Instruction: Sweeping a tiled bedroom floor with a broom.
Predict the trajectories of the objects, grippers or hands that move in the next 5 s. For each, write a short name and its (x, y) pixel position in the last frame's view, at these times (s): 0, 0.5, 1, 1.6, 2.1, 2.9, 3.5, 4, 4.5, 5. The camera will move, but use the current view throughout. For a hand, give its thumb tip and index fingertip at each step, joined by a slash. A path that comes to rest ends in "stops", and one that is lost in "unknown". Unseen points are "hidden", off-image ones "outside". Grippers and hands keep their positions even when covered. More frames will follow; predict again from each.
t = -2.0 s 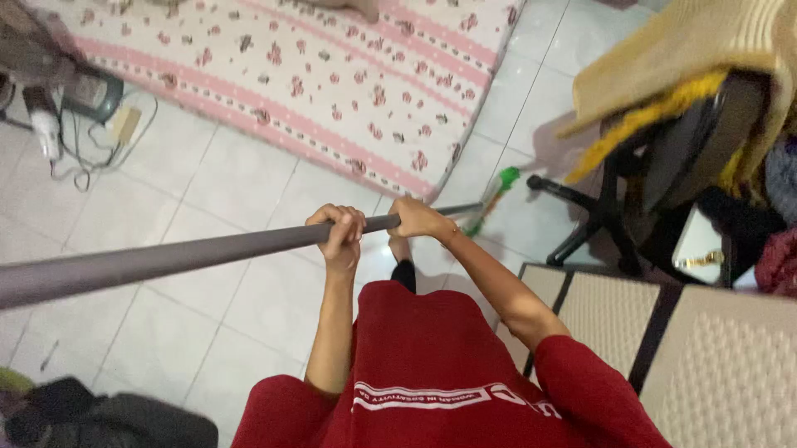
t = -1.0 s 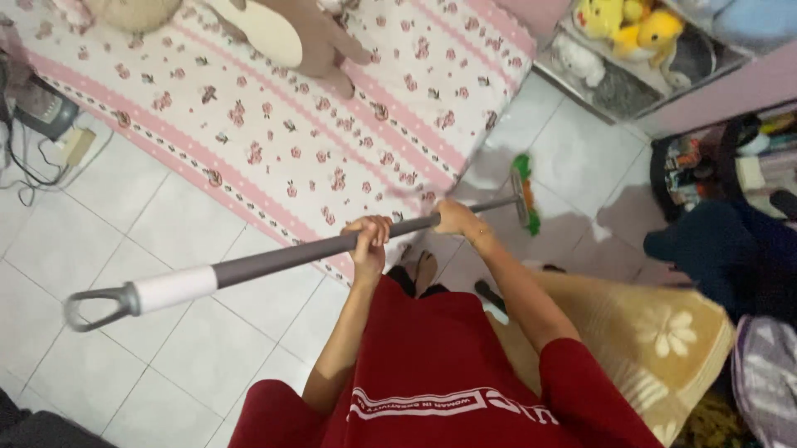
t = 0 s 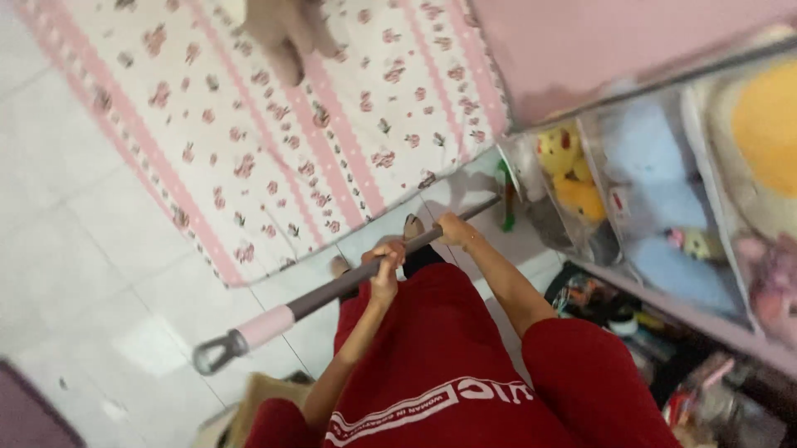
grey-handled broom with green and orange bristles: (417, 241) (378, 300) (385, 321) (338, 361) (330, 369) (295, 400) (309, 377) (261, 446) (192, 439) outside
left hand: (394, 252)/(394, 265) (345, 336)/(348, 337) (353, 362)/(363, 373) (295, 403)/(311, 414) (283, 422)/(298, 428) outside (260, 420)/(275, 432) outside outside outside
right hand: (437, 237)/(432, 227) (403, 282)/(400, 275) (405, 295)/(407, 290) (355, 334)/(361, 329) (346, 345)/(349, 341) (316, 376)/(320, 366) (329, 349)/(334, 346) (286, 408)/(292, 397) (228, 409)/(229, 398) outside

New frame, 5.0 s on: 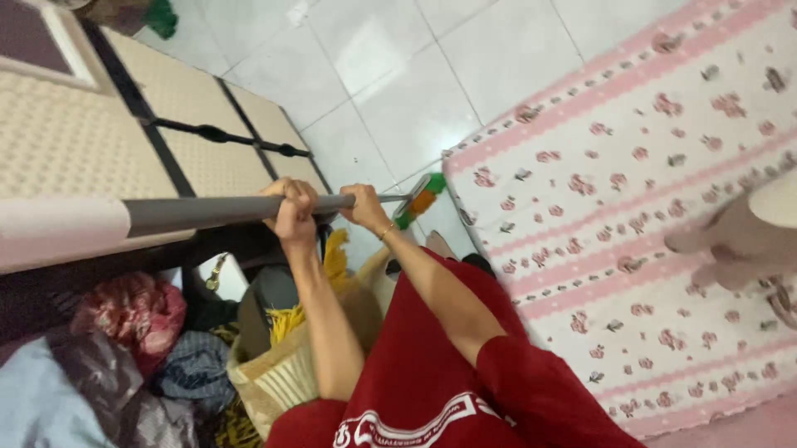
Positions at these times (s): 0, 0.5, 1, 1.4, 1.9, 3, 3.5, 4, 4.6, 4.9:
grey-handled broom with green and orange bristles: (331, 202) (308, 100) outside outside outside outside outside outside outside outside
left hand: (298, 196)/(291, 211) (275, 56)/(274, 73) outside outside outside outside outside outside outside outside
right hand: (340, 206)/(346, 202) (316, 115)/(327, 123) (332, 20)/(340, 33) outside outside outside outside outside outside outside

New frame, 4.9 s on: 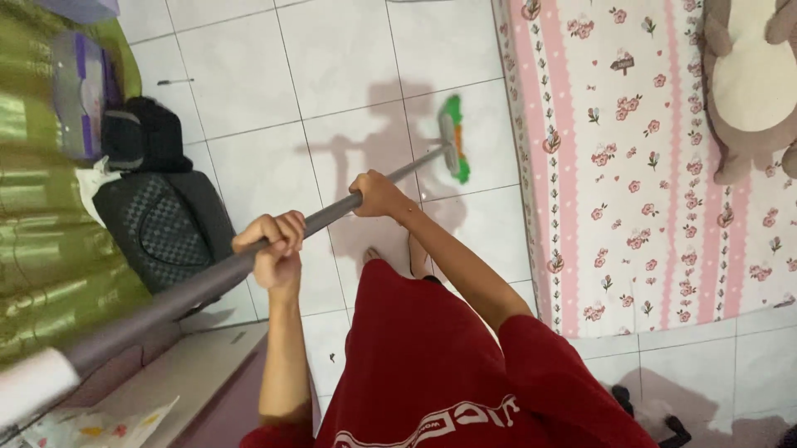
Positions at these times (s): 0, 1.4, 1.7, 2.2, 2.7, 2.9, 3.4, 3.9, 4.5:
grey-handled broom with green and orange bristles: (329, 214) (260, 33) outside outside outside outside outside (349, 155) (205, 90)
left hand: (287, 241)/(280, 251) outside/(181, 1) outside outside outside outside outside (317, 114)/(314, 117) (110, 43)/(101, 56)
right hand: (358, 208)/(361, 199) (303, 66)/(307, 66) (311, 10)/(312, 9) (293, 34)/(291, 27) (342, 11)/(345, 13) (274, 18)/(275, 15) outside (367, 176)/(375, 176) (256, 115)/(264, 116)

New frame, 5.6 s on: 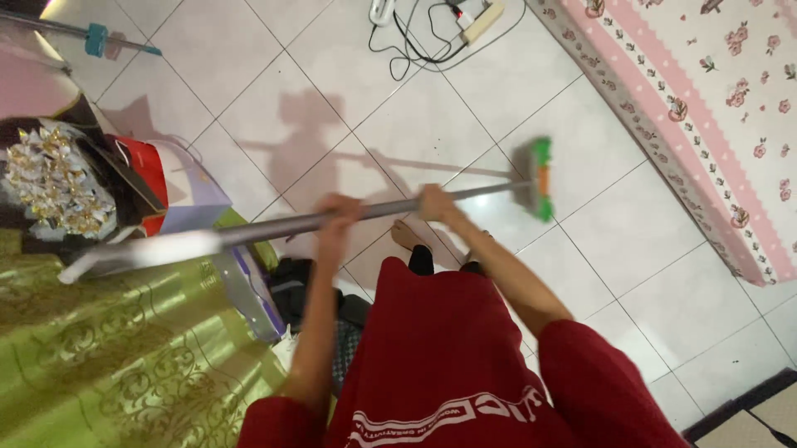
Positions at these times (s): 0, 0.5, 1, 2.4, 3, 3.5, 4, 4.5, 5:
grey-handled broom with green and orange bristles: (386, 209) (296, 223) (374, 221) (276, 150) (317, 132) (209, 107) (164, 69) (94, 69) (138, 62)
left hand: (350, 219)/(345, 214) (240, 254)/(240, 247) (327, 217)/(337, 225) (208, 148)/(214, 163) (253, 122)/(253, 135) (128, 99)/(126, 109) (73, 53)/(71, 64) outside (59, 54)/(57, 60)
right hand: (419, 209)/(425, 204) (333, 215)/(333, 210) (406, 222)/(409, 211) (312, 156)/(314, 152) (350, 148)/(358, 142) (263, 121)/(266, 111) (225, 87)/(229, 81) (170, 91)/(177, 89) (197, 70)/(205, 68)

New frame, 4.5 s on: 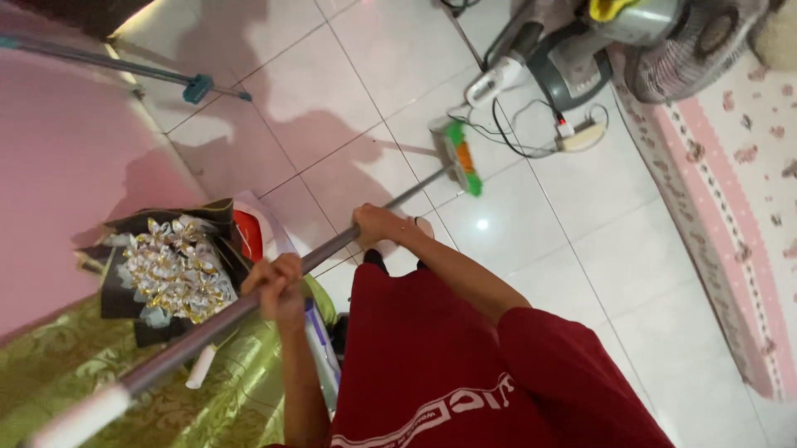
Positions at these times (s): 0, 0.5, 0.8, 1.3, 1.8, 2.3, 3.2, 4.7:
grey-handled broom with green and orange bristles: (329, 248) (349, 222) (326, 217) (272, 218) (335, 231) (246, 223) (183, 183) (367, 107)
left hand: (280, 280)/(271, 288) (307, 239)/(303, 243) (280, 231)/(276, 235) (198, 239)/(200, 239) (290, 241)/(292, 240) (157, 247)/(149, 252) (73, 189)/(68, 208) (338, 115)/(344, 127)
right hand: (361, 241)/(363, 235) (383, 216)/(384, 208) (367, 207)/(363, 197) (321, 222)/(324, 206) (362, 231)/(367, 224) (294, 221)/(295, 207) (234, 184)/(243, 180) (388, 111)/(386, 108)

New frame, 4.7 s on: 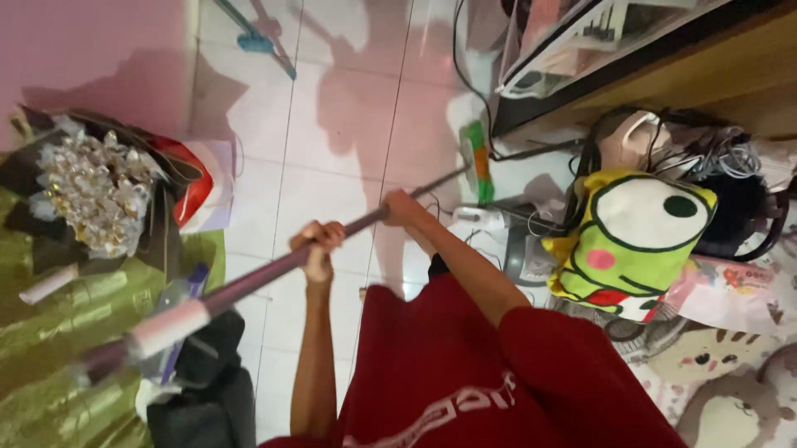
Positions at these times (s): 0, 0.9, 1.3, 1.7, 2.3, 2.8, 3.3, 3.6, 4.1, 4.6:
grey-handled broom with green and orange bristles: (361, 223) (305, 267) outside outside (410, 418) outside outside outside outside outside
left hand: (325, 242)/(324, 251) (287, 320)/(276, 333) outside outside outside outside outside outside outside outside
right hand: (380, 219)/(381, 215) (312, 244)/(321, 239) (358, 386)/(352, 382) outside (404, 362)/(402, 361) outside/(441, 447) outside outside outside outside

